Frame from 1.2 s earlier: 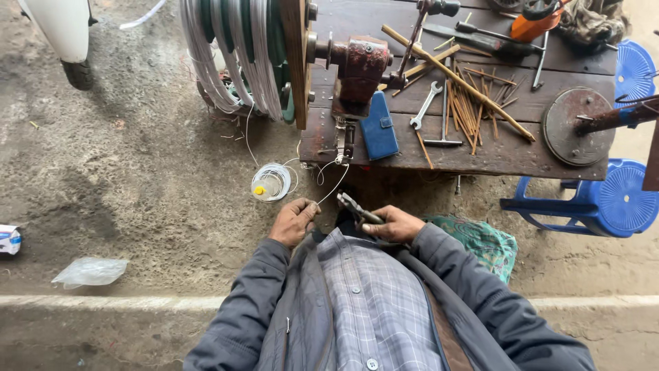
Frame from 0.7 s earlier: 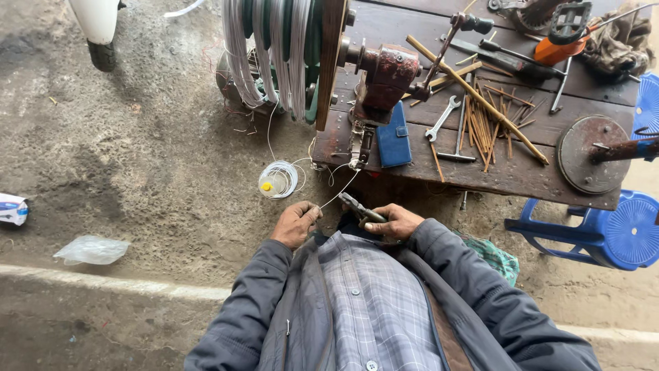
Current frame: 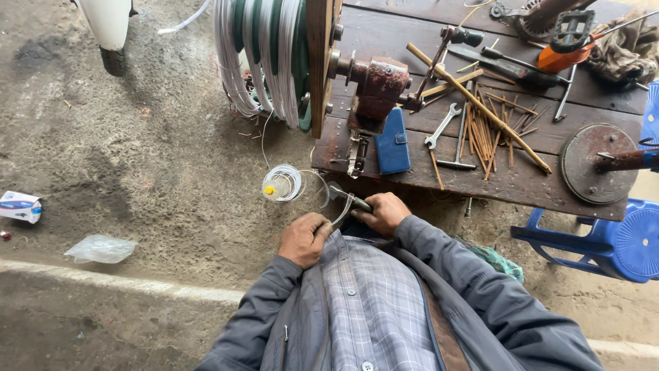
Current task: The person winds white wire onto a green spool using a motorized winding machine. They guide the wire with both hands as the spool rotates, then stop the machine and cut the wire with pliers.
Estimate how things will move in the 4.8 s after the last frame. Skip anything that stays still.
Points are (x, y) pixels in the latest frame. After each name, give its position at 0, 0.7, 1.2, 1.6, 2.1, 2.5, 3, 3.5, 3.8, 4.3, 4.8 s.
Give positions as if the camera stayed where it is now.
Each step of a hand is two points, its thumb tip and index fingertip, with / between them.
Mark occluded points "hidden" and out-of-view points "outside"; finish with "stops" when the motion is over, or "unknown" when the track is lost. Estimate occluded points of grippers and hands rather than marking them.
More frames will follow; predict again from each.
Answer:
dark-handled pliers: (349, 198) (492, 136) stops
thin white wire end: (343, 211) (333, 204) (317, 201) (298, 164) (368, 108) (377, 110) (382, 118) (364, 91) (365, 86) (357, 79) (327, 75)
left hand: (319, 224)/(317, 225) (317, 223)/(314, 220) (300, 212)/(304, 214) (283, 164)/(285, 164) (269, 127)/(276, 121) (282, 106)/(282, 65) (284, 102)/(300, 47) (251, 97)/(242, 61) (269, 95)/(264, 71) (290, 80)/(284, 44) (290, 80)/(293, 68)
right hand: (354, 216)/(364, 215) (415, 176)/(417, 161) (329, 198)/(318, 177) (316, 180)/(313, 167) (389, 120)/(392, 121) (401, 121)/(396, 128) (404, 131)/(398, 138) (385, 104)/(381, 108) (388, 95)/(384, 96) (376, 90)/(369, 89) (344, 87)/(344, 80)

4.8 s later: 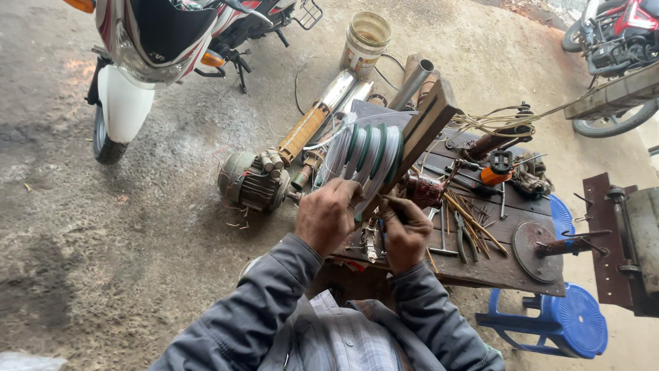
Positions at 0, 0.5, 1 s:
left hand: (354, 198)/(358, 191) (369, 208)/(381, 186) (365, 211)/(381, 188)
right hand: (383, 203)/(382, 198) (375, 209)/(374, 201) (374, 213)/(375, 204)

